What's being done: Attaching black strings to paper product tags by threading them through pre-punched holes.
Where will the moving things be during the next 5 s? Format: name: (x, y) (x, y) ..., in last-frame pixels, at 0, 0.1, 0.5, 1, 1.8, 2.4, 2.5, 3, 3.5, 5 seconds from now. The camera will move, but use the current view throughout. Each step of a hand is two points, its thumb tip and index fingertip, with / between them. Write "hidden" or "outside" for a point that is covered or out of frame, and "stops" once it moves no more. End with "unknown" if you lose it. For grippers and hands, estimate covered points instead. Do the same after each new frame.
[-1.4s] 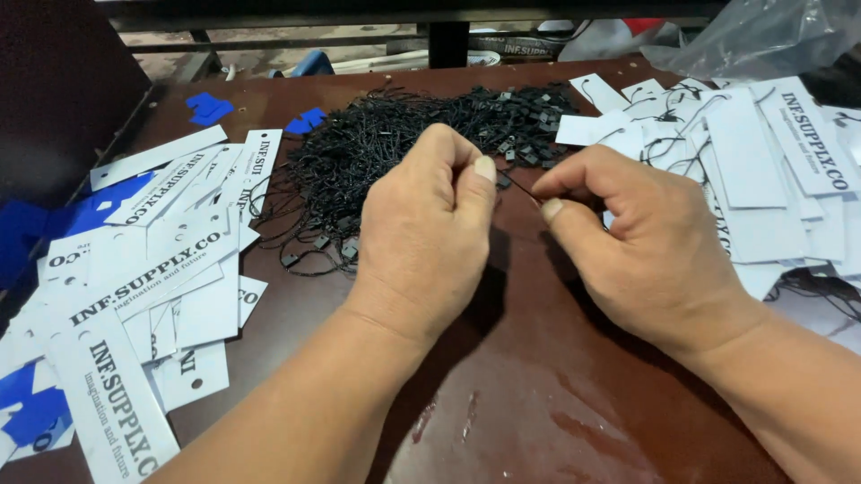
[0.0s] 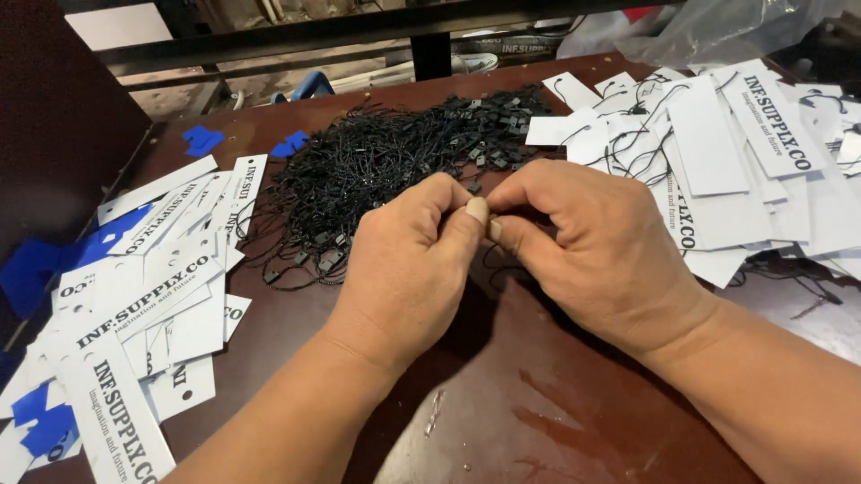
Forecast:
black tag string: (492, 242) (494, 241) (502, 242) (514, 245) (511, 255) (514, 255) (515, 253) (519, 262) (538, 252) (542, 248)
white printed paper tag: (118, 414) (118, 414) (118, 414) (118, 414) (107, 377) (119, 410) (99, 413) (285, 310) (465, 176) (467, 227)
left hand: (475, 204)/(470, 236) (477, 204)/(470, 237) (483, 209)/(471, 226) (288, 293)/(270, 261) (151, 357)/(76, 352) (127, 366)/(100, 382) (94, 364)/(82, 389) (286, 278)/(300, 247) (442, 187)/(447, 206) (467, 244)/(458, 195)
right hand: (496, 217)/(494, 217) (493, 220)/(496, 225) (501, 210)/(503, 229) (511, 205)/(510, 224) (511, 218)/(508, 242) (513, 215)/(510, 238) (514, 214)/(512, 239) (515, 212)/(513, 234) (536, 181)/(539, 202) (539, 190)/(541, 212)

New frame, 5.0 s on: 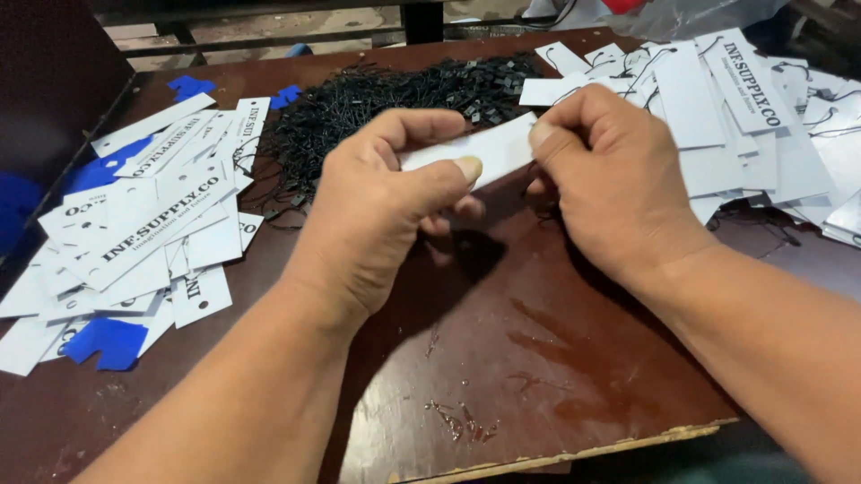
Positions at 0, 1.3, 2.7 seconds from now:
black tag string: (538, 188) (522, 197) (524, 209)
white printed paper tag: (471, 156) (451, 180) (475, 226)
left hand: (472, 169)/(462, 128) (437, 121)/(423, 119) (487, 164)/(518, 169)
right hand: (537, 132)/(539, 152) (517, 154)/(519, 174) (509, 159)/(510, 178)

